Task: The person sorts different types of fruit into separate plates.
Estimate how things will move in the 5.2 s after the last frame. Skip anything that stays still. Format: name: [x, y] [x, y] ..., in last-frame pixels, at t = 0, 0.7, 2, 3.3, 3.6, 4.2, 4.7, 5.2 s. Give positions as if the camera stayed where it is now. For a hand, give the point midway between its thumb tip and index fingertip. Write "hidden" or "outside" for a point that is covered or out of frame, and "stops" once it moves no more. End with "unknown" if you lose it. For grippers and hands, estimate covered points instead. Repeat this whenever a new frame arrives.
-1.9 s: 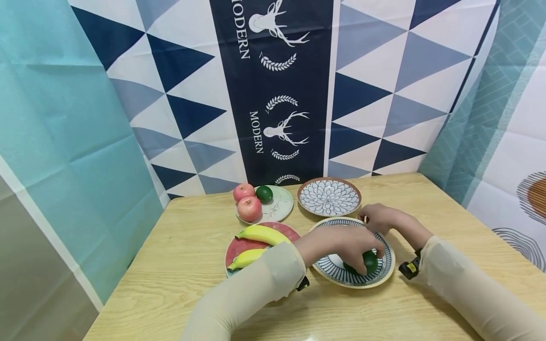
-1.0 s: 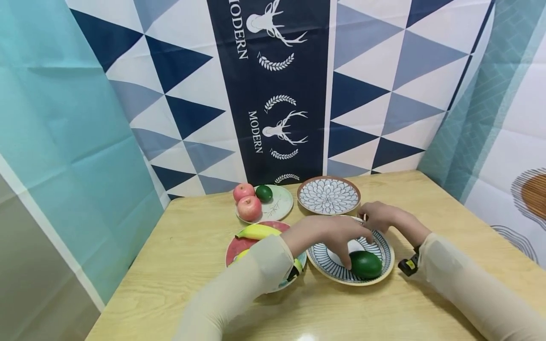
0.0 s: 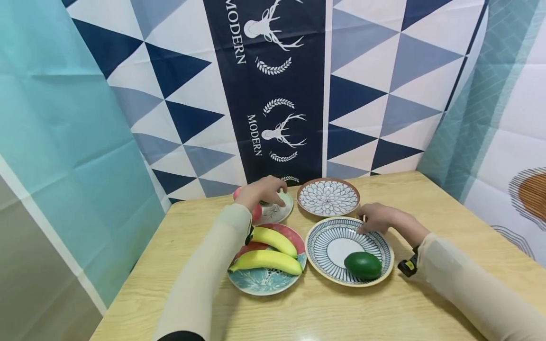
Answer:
green avocado: hidden hidden [271, 194] [313, 200] [323, 206] [331, 221] [336, 229] [336, 233]
left hand: [295, 200] [280, 196] [281, 194] [326, 204] [335, 209] [343, 226] [347, 233] [349, 237]

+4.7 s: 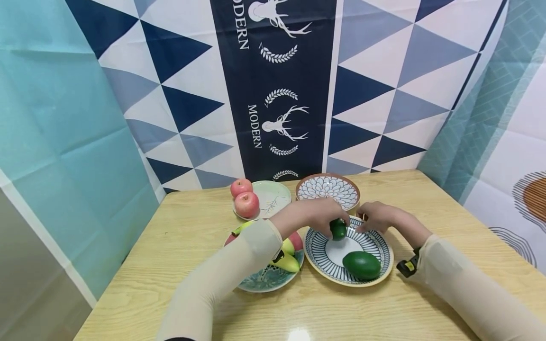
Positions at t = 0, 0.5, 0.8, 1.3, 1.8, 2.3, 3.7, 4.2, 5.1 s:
left hand: [348, 233] [350, 237] [352, 236] [346, 228] [332, 213] [295, 201] [271, 209] stops
right hand: [368, 228] [369, 228] [368, 228] [368, 229] [368, 229] [368, 229] [368, 228] [368, 228] [374, 188]

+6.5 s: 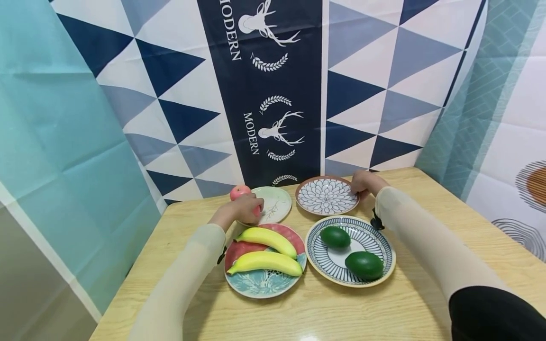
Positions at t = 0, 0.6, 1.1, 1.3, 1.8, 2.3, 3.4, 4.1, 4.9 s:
red apple: [251, 209] [251, 210] [261, 206] [270, 200] [286, 189] [300, 186] [324, 192] [335, 196] [339, 198]
left hand: [268, 215] [268, 214] [279, 212] [287, 207] [304, 195] [318, 189] [344, 192] [355, 198] [359, 197]

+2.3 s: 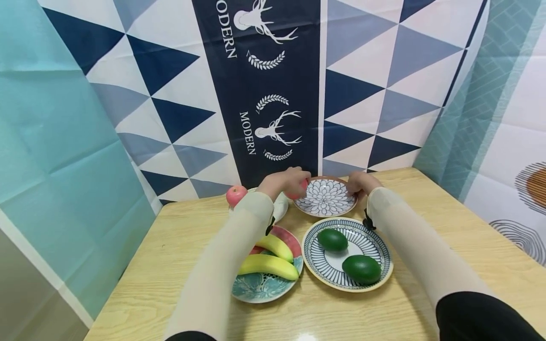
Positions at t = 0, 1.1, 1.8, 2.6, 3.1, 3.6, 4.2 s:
red apple: [297, 187] [322, 192] [332, 197] stops
left hand: [316, 190] [342, 193] [353, 199] [357, 198] [352, 193] [331, 185] [283, 177]

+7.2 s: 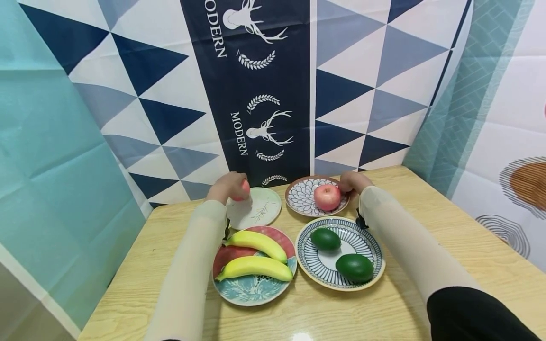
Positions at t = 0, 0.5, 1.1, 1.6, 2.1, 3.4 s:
red apple: [240, 189] [262, 179] [288, 179] [299, 184] [303, 191] hidden
left hand: [256, 191] [280, 183] [304, 183] [316, 188] [321, 193] unknown

